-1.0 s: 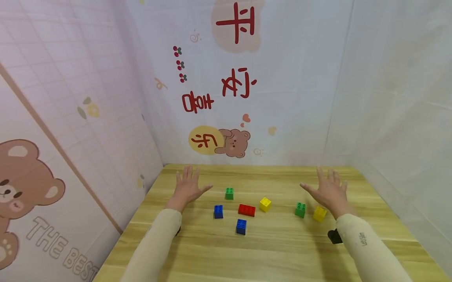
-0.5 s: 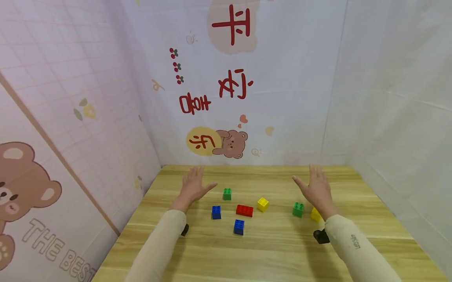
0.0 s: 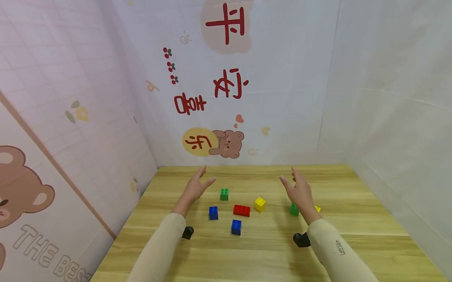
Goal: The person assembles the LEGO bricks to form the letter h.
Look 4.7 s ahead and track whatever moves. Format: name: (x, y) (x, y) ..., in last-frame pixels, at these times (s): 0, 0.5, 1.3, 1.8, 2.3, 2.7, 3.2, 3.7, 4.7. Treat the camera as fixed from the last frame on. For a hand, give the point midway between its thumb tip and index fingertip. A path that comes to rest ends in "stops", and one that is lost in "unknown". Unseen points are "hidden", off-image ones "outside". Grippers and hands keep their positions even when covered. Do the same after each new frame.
blue square brick: (213, 213) (213, 213) (213, 213) (213, 213) (213, 212) (213, 212) (214, 212) (213, 210) (223, 208)
left hand: (209, 172) (206, 182) (210, 207) (211, 212) (212, 212) (212, 212) (212, 212) (212, 211) (223, 208)
right hand: (288, 172) (269, 189) (244, 216) (235, 227) stops

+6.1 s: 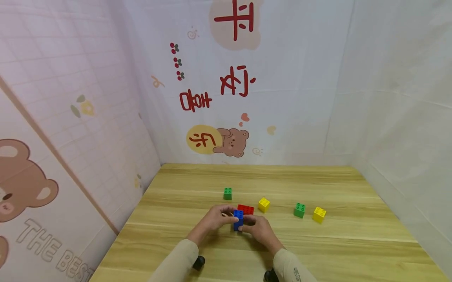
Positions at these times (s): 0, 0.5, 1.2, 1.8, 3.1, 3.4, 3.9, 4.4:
left hand: (238, 217) (239, 218) (238, 216) (238, 216) (237, 223) (236, 222) (224, 219) (221, 196)
right hand: (240, 225) (240, 225) (239, 223) (239, 223) (247, 220) (251, 218) (262, 216) (284, 206)

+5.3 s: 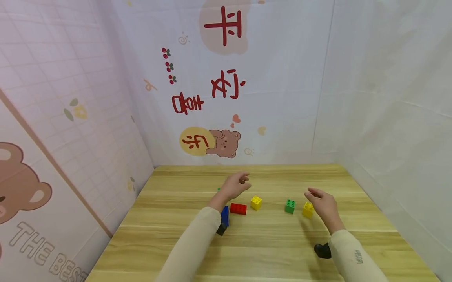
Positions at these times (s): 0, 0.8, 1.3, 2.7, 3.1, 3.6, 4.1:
green square brick: (290, 206) (290, 206) (290, 205) (286, 217) (286, 217) stops
yellow square brick: (308, 209) (308, 208) (308, 208) (299, 200) (292, 201) (289, 206) (287, 210)
left hand: (251, 181) (284, 199) (291, 203) (287, 218) stops
right hand: (309, 192) (314, 206) (312, 209) (302, 200) (294, 201) (291, 207) (290, 209)

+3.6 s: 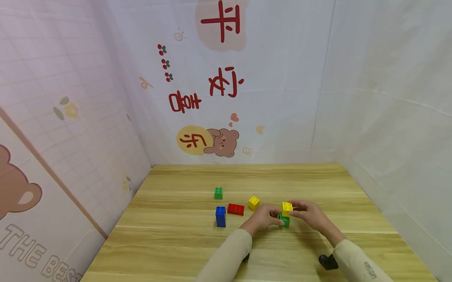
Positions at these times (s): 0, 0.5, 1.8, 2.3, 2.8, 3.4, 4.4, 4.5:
left hand: (285, 221) (285, 224) (286, 224) (281, 221) (277, 211) (264, 190) (230, 181) (227, 183)
right hand: (290, 209) (288, 211) (288, 215) (288, 216) (290, 206) (285, 192) (249, 203) (249, 207)

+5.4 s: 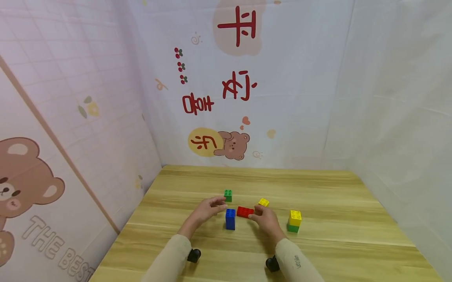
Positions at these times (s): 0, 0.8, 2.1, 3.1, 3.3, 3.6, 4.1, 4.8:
blue square brick: (230, 215) (230, 216) (231, 215) (237, 214) (240, 214) (245, 214) (250, 214) (263, 213)
blue square brick: (230, 225) (230, 226) (232, 226) (238, 225) (240, 226) (245, 226) (250, 225) (263, 224)
red long brick: (245, 212) (245, 213) (245, 207) (254, 199) (258, 199) (261, 198) (269, 195) (281, 196)
left hand: (226, 204) (228, 214) (230, 217) (236, 216) (240, 217) (243, 217) (250, 217) (263, 215)
right hand: (252, 213) (250, 218) (250, 211) (261, 202) (263, 202) (268, 201) (275, 198) (288, 198)

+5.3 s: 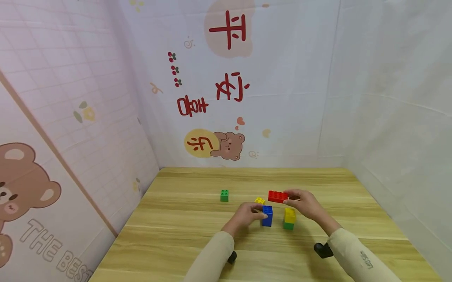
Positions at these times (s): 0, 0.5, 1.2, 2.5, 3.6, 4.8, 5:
blue square brick: (268, 211) (273, 213) (275, 214) (275, 216) (275, 218) (249, 215) (244, 216)
blue square brick: (267, 222) (272, 223) (274, 223) (274, 223) (274, 225) (248, 223) (243, 223)
green square brick: (288, 225) (288, 225) (288, 225) (287, 224) (287, 226) (261, 224) (256, 224)
yellow square brick: (290, 215) (290, 215) (290, 215) (289, 218) (289, 220) (260, 218) (255, 218)
red long brick: (278, 197) (280, 199) (281, 204) (280, 207) (280, 209) (253, 207) (248, 208)
left hand: (267, 214) (273, 215) (271, 215) (276, 209) (276, 212) (249, 209) (244, 209)
right hand: (285, 199) (287, 202) (289, 206) (287, 209) (287, 212) (259, 210) (255, 211)

